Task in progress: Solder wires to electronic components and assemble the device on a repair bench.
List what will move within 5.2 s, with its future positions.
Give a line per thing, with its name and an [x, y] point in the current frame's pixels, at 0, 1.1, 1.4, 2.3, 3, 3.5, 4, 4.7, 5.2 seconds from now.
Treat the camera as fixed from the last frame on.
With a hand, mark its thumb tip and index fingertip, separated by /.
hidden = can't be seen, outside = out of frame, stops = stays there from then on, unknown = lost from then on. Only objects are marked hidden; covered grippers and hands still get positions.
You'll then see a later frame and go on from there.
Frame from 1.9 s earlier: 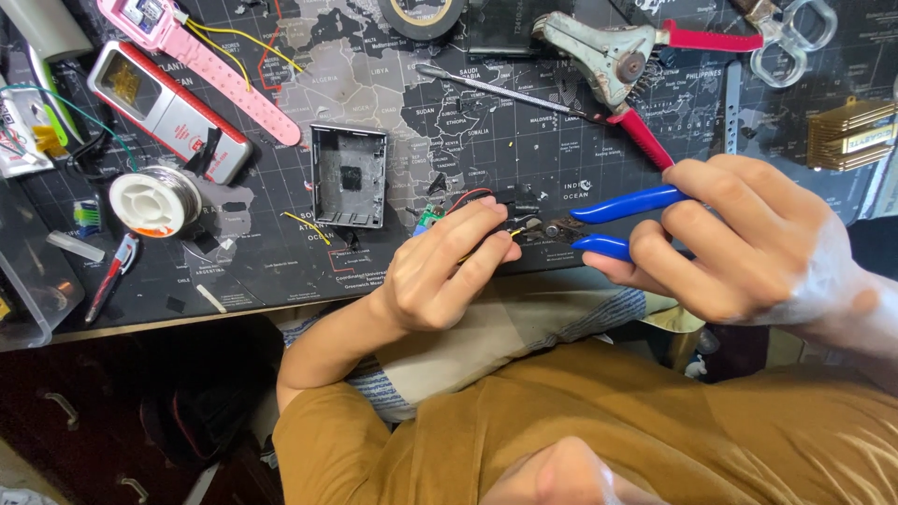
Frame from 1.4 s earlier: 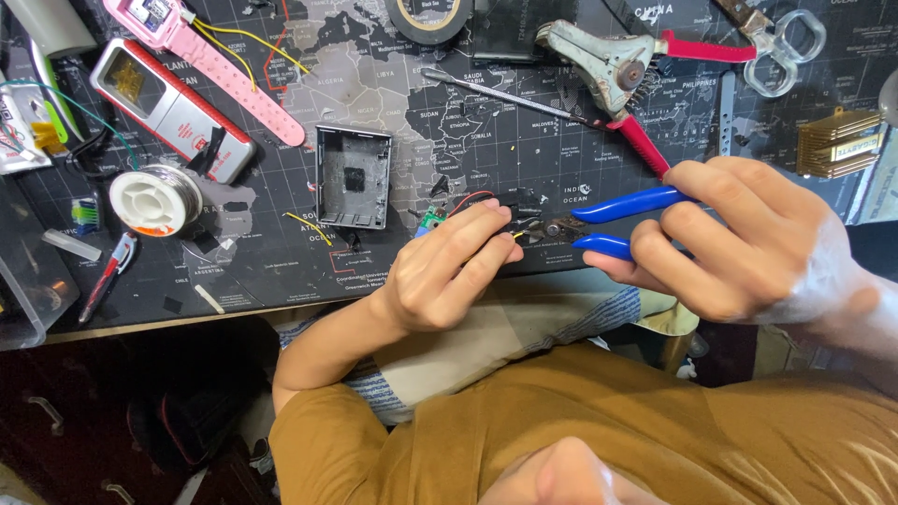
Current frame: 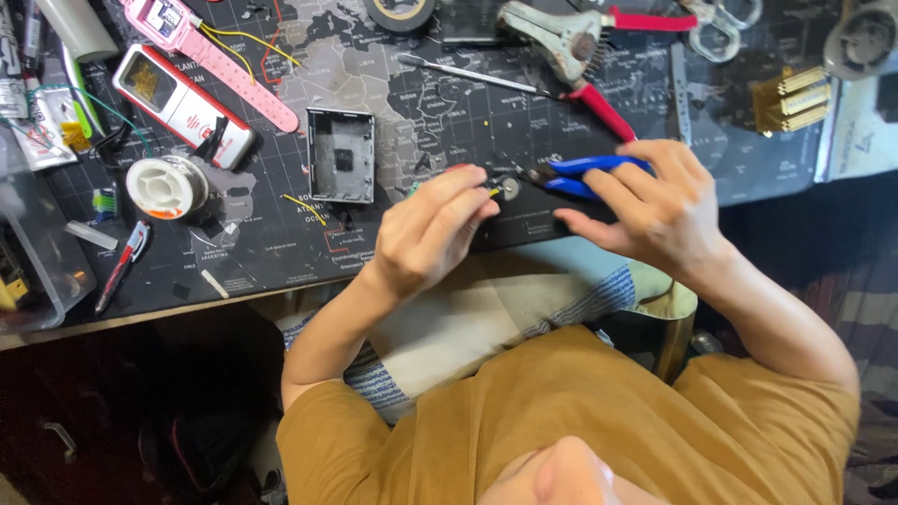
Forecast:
blue-handled flush cutters: [572, 177] [622, 249] stops
small wired component with circuit board: [494, 184] [501, 205] [494, 212] [492, 211] [502, 203] [499, 198] [497, 187] [487, 190] [484, 187]
right hand: [554, 207]/[594, 180] [496, 182]/[513, 186] [502, 215]/[508, 205] [493, 220]/[497, 211] [514, 208]/[498, 217] [519, 210]/[525, 220] [526, 213]/[527, 218] [495, 188]/[505, 171] [491, 192]/[526, 152]

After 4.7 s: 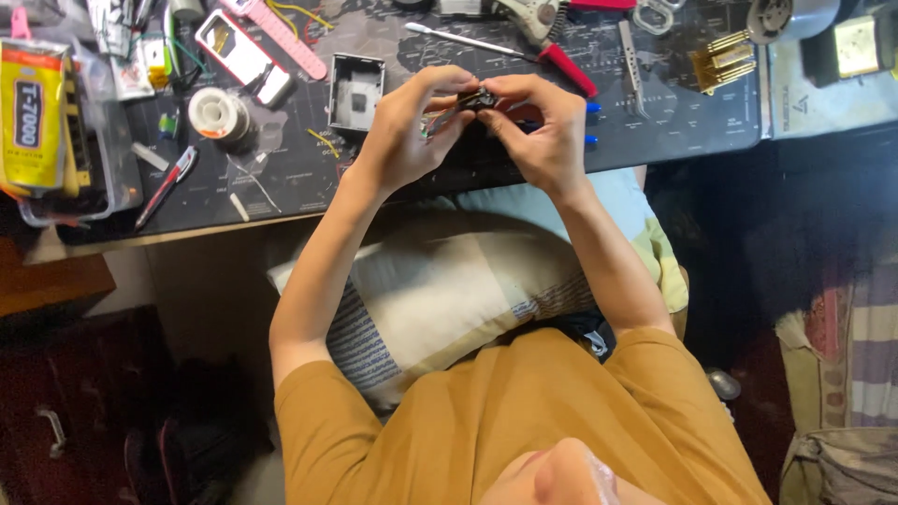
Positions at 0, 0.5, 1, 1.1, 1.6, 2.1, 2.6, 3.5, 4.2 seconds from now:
blue-handled flush cutters: [589, 115] [589, 115] [589, 115] [589, 115] [543, 102] [555, 92] [561, 81] [551, 69] [544, 60]
small wired component with circuit board: [476, 101] [473, 99] [473, 98] [474, 99] [477, 106] [482, 105] [493, 101] [496, 104] [488, 86]
left hand: [470, 113]/[467, 83] [486, 106]/[480, 87] [489, 106]/[481, 83] [491, 107]/[483, 85] [494, 113]/[485, 87] [492, 111]/[483, 87] [491, 104]/[491, 82] [490, 108]/[494, 82] [483, 92]/[488, 95]
right hand: [484, 108]/[491, 87] [481, 111]/[506, 62] [496, 112]/[512, 53] [502, 108]/[515, 52] [555, 115]/[554, 99] [566, 132]/[564, 93] [554, 116]/[613, 95] [538, 108]/[604, 91] [534, 102]/[614, 89]

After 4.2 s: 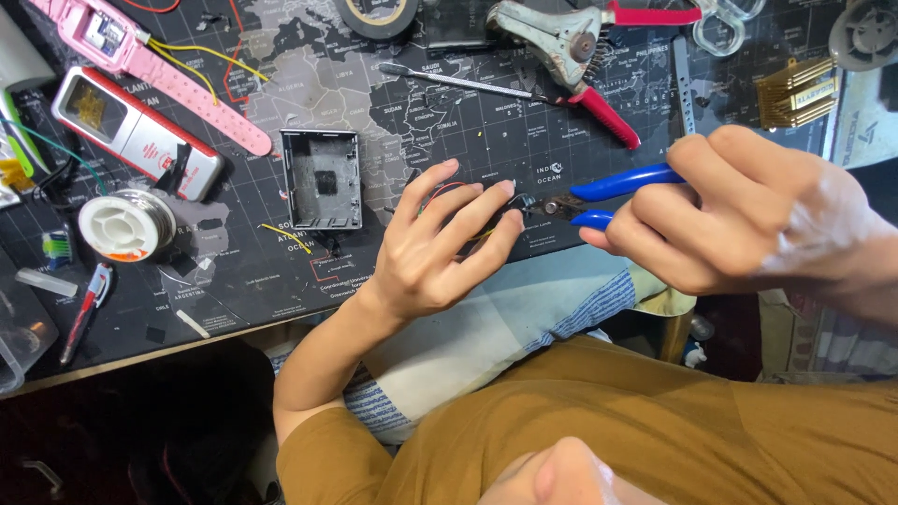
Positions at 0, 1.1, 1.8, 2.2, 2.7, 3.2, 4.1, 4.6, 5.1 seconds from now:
blue-handled flush cutters: [596, 201] [593, 195] [586, 197] [583, 200] [584, 196] [605, 176] [541, 130] [535, 134] [537, 139]
left hand: [504, 217]/[511, 220] [505, 209]/[511, 218] [508, 209]/[509, 220] [509, 210]/[499, 230] [505, 210]/[503, 219] [533, 222]/[511, 207] [506, 196]/[568, 199] [500, 209]/[564, 206] [502, 207]/[566, 197]
right hand: [575, 237]/[684, 230] [585, 226]/[641, 198] [581, 227]/[637, 203] [593, 210]/[615, 216] [588, 233]/[620, 202] [603, 205]/[624, 158] [503, 194]/[515, 177] [495, 194]/[525, 178] [500, 193]/[536, 182]

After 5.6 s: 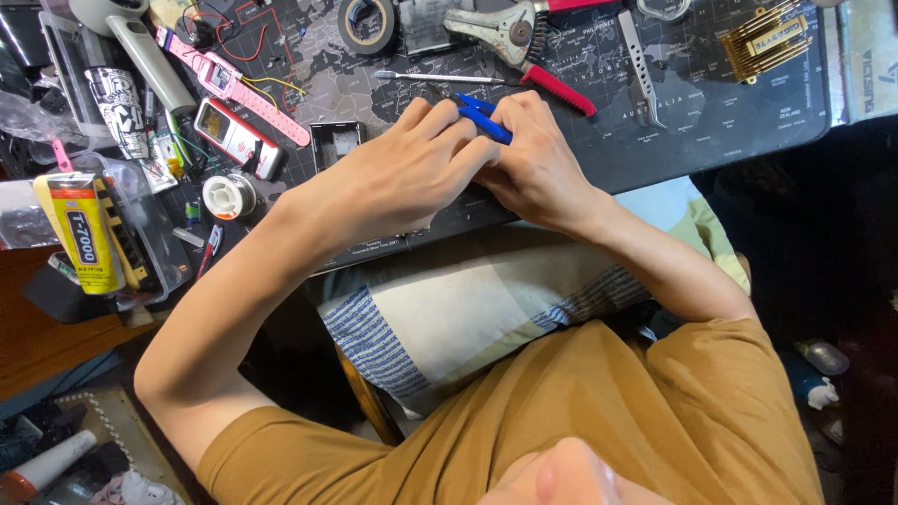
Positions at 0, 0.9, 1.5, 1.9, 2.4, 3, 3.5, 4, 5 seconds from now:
blue-handled flush cutters: [480, 115] [478, 119] [481, 121] [484, 123] [494, 119] [493, 130] [498, 114] [496, 122] [501, 137]
small wired component with circuit board: hidden [454, 180] [454, 166] [451, 168] [438, 171] [439, 175] [449, 171] [448, 164] [443, 165]
left hand: [437, 159]/[466, 162] [421, 172]/[465, 176] [471, 168]/[435, 165] [427, 156]/[430, 170] [427, 149]/[435, 168] [405, 131]/[411, 134] [465, 184]/[439, 166] [450, 181]/[448, 170] [449, 180]/[452, 177]
right hand: [460, 162]/[487, 158] [466, 157]/[474, 164] [465, 160]/[453, 146] [465, 165]/[449, 149] [434, 186]/[453, 163] [451, 172]/[454, 169] [460, 169]/[457, 156] [459, 170]/[455, 148] [475, 162]/[457, 159]

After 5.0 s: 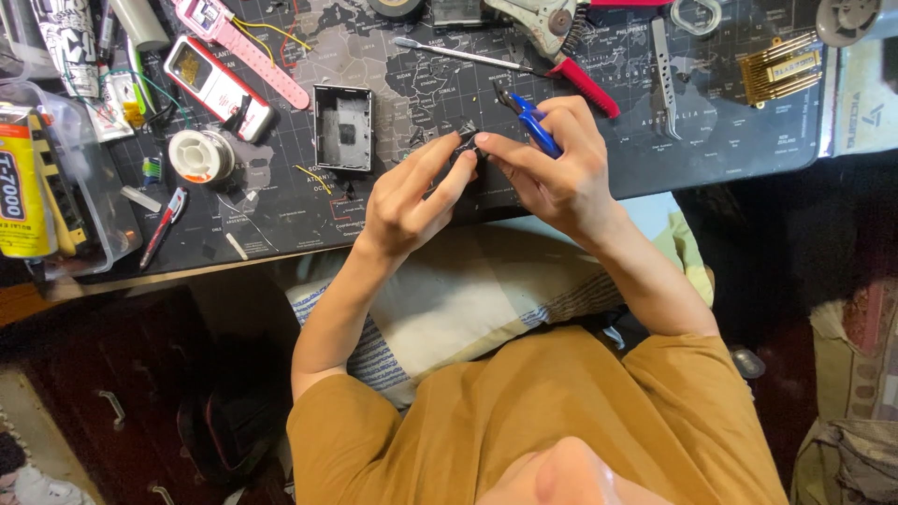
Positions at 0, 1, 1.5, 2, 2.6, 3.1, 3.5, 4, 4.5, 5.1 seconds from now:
small wired component with circuit board: [467, 142] [478, 145] [493, 143] [482, 144] stops
black soldering iron: hidden hidden hidden [720, 193] [633, 181] [623, 188] [604, 220] [587, 217] [637, 162] [630, 179]
left hand: [471, 160]/[477, 156] [466, 164]/[473, 151] [464, 163]/[485, 149] [457, 163]/[474, 154] [452, 164]/[475, 156] [452, 163]/[474, 153] [444, 159]/[476, 153] [460, 157]/[465, 156] [444, 158]/[471, 151] [447, 158]/[470, 152]
right hand: [501, 143]/[484, 137] outside unknown

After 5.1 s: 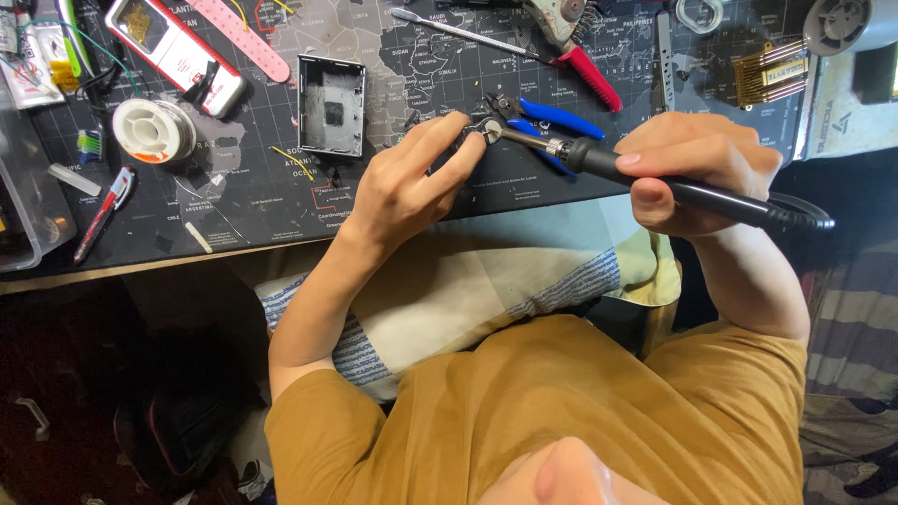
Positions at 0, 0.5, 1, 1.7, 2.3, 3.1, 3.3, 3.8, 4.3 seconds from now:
black soldering iron: [645, 177] [638, 187] [658, 189] [647, 188] [651, 182] [647, 191] [630, 200] [643, 193] [644, 182]
left hand: [450, 146]/[476, 141] [467, 156]/[467, 142] [467, 152]/[467, 143] [475, 153]/[470, 141] [474, 156]/[477, 142] [490, 138]/[487, 134] [493, 139]/[488, 130] [497, 136]/[488, 132] [490, 143]/[486, 138]
right hand: [640, 182]/[630, 161] [625, 195]/[611, 178] [652, 201]/[645, 185] [628, 193]/[622, 180] [624, 188]/[619, 167] [615, 203]/[613, 175] [610, 208]/[607, 180] [622, 197]/[613, 171] [624, 193]/[619, 168]

